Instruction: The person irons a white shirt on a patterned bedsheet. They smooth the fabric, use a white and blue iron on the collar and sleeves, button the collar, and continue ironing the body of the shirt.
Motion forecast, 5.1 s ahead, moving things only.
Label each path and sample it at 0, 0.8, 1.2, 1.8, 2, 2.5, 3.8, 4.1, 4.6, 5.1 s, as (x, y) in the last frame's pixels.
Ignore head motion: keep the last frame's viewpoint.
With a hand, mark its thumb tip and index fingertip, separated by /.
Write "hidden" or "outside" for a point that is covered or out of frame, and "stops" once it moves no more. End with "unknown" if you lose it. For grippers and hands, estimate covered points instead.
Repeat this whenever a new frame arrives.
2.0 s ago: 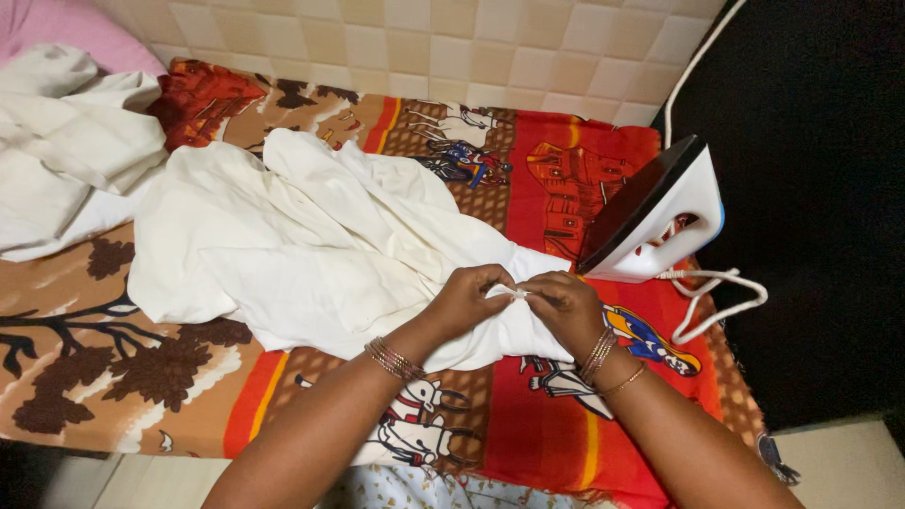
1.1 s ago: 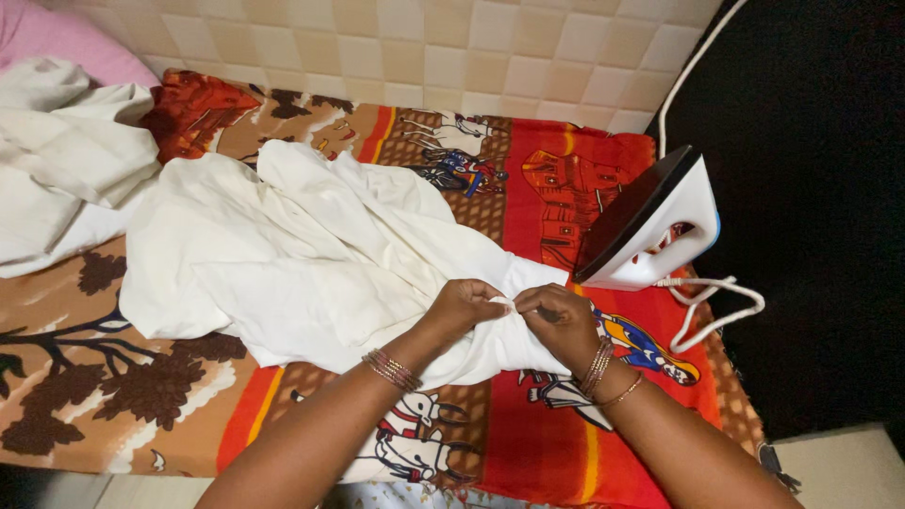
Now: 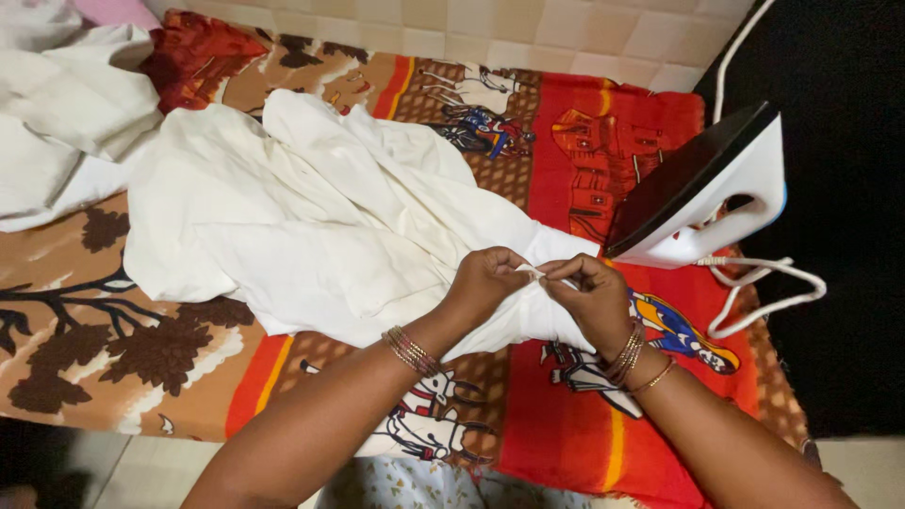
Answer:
white long-sleeved shirt: (339, 229) (336, 222) (336, 223) (340, 225) (336, 233) (326, 246) (333, 223) (328, 236) stops
left hand: (530, 275)/(529, 274) (534, 272)/(532, 271) (480, 224)/(476, 211) (524, 284)/(517, 270) (515, 272)/(524, 226) (474, 260)/(476, 226) (470, 203)/(474, 213) (468, 203)/(480, 212) (479, 228)/(488, 234) (479, 218)/(498, 241)
right hand: (546, 283)/(553, 279) (556, 277)/(570, 265) (593, 251)/(595, 236) (546, 293)/(587, 217) (521, 321)/(537, 250) (537, 322)/(562, 265) (541, 252)/(539, 209) (571, 229)/(566, 220) (576, 231)/(570, 217) (540, 238)/(524, 233)

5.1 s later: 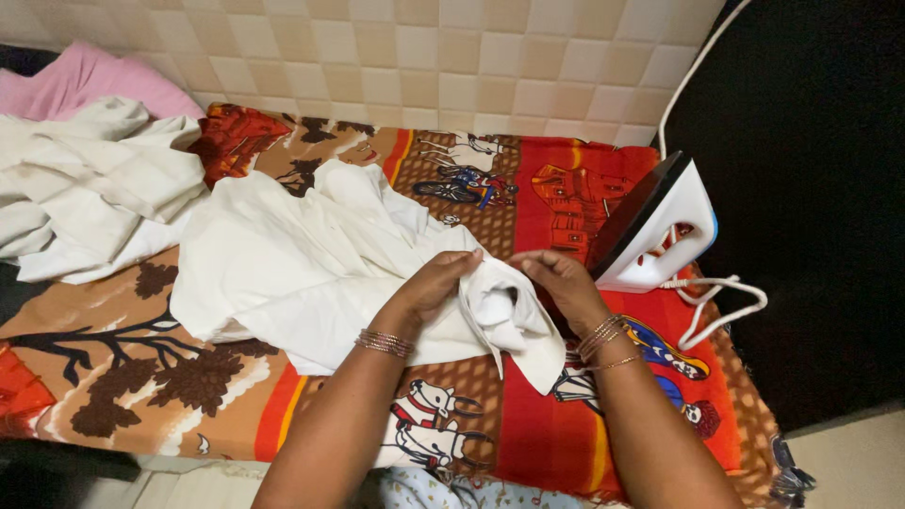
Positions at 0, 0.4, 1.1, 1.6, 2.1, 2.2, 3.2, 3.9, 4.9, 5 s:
left hand: (475, 248)/(493, 268) (473, 241)/(485, 265) (471, 242)/(477, 258) (473, 267)/(469, 276) (450, 234)/(451, 237) (444, 231)/(444, 233) (506, 276)/(503, 270) (460, 242)/(444, 252) (479, 240)/(467, 247) (497, 258)/(474, 255)
right hand: (528, 264)/(515, 262) (508, 291)/(505, 271) (519, 266)/(515, 266) (564, 244)/(561, 220) (534, 269)/(544, 243) (537, 271)/(544, 260) (559, 262)/(550, 244) (540, 263)/(536, 238) (519, 280)/(502, 272) (515, 282)/(503, 268)

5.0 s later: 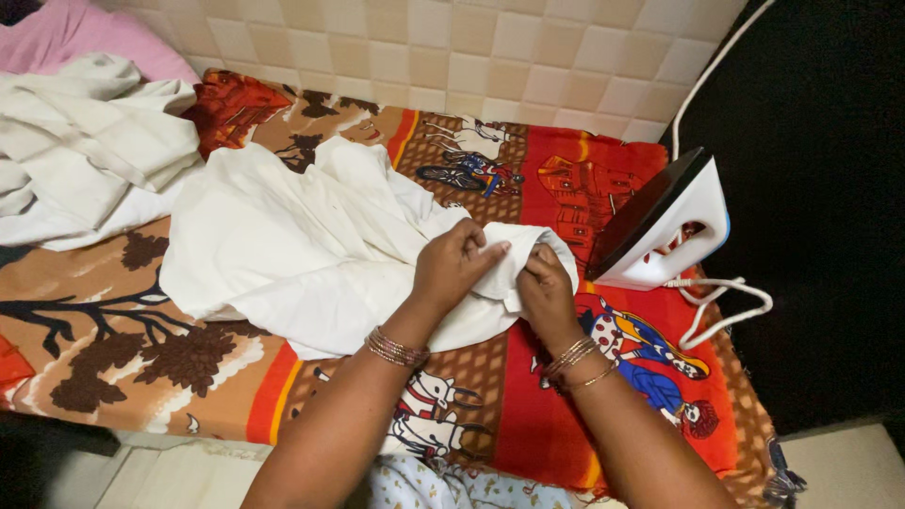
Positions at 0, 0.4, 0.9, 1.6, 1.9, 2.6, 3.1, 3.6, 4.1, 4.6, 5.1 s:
white long-sleeved shirt: (344, 252) (347, 250) (344, 251) (345, 254) (358, 255) (339, 253) (329, 257) (337, 251) (375, 287) (392, 315) (355, 251)
left hand: (502, 250)/(478, 245) (499, 268)/(488, 238) (489, 252)/(472, 258) (497, 254)/(482, 236) (501, 267)/(489, 238) (421, 222)/(421, 210) (372, 293)/(367, 283) (250, 283)/(241, 271) (218, 213)/(213, 203) (127, 183)/(122, 170) (345, 309)/(326, 269)
right hand: (518, 275)/(507, 260) (511, 271)/(523, 250) (558, 249)/(562, 235) (554, 251)/(555, 234) (618, 246)/(618, 228) (594, 243)/(609, 216) (451, 327)/(458, 296) (566, 243)/(554, 225) (567, 213)/(558, 200) (659, 168)/(659, 144) (474, 290)/(486, 231)

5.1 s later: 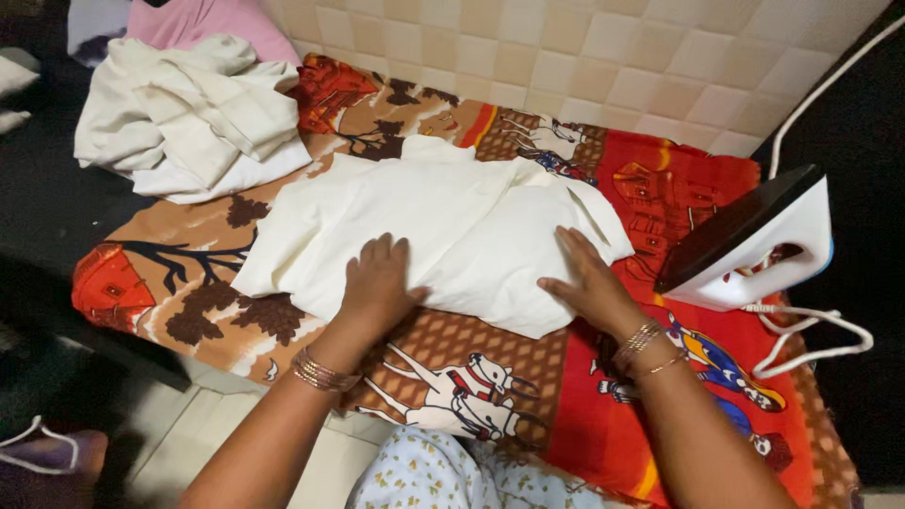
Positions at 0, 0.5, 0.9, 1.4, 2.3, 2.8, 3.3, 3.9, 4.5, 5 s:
white long-sleeved shirt: (431, 233) (439, 232) (432, 242) (465, 260) (356, 185) (294, 222) (280, 222) (309, 245) (310, 255) (311, 243)
left hand: (416, 287)/(402, 247) (350, 222)/(349, 235) (549, 246)/(554, 235) (410, 252)/(381, 163) (208, 73)/(208, 62) (321, 188)/(282, 141) (313, 215)/(309, 174) (305, 320)/(332, 278) (324, 241)/(326, 227) (303, 182)/(311, 156)
right hand: (543, 285)/(561, 227) (553, 280)/(555, 261) (561, 308)/(546, 262) (615, 288)/(652, 273) (568, 308)/(561, 276) (624, 210)/(611, 225) (822, 215)/(775, 191) (686, 245)/(675, 210) (771, 285)/(745, 229) (638, 259)/(641, 221)

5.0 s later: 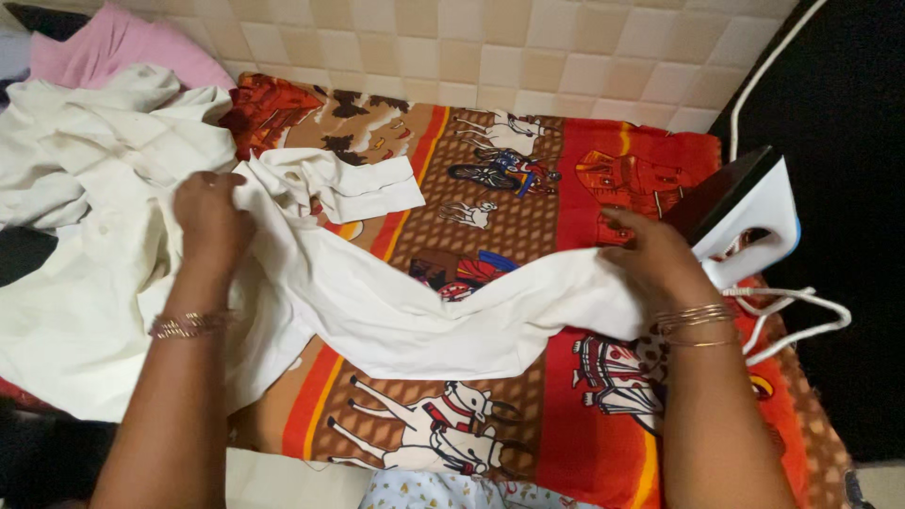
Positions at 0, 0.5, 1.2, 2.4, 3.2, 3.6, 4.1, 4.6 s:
white and blue iron: (738, 223) (738, 223) (738, 223) (738, 223) (738, 223) (737, 221) (664, 277) (584, 313)
left hand: (245, 216)/(250, 188) (378, 274)/(380, 257) (405, 332)/(416, 304) (384, 265)/(381, 245) (446, 248)/(444, 233) (505, 304)/(502, 263) (483, 287)/(461, 239) (458, 267)/(418, 226)
right hand: (600, 253)/(599, 213) (584, 290)/(577, 246) (567, 330)/(554, 276) (656, 331)/(666, 319) (748, 249)/(778, 241) (750, 222)/(771, 209) (672, 242)/(678, 199) (580, 296)/(580, 253)

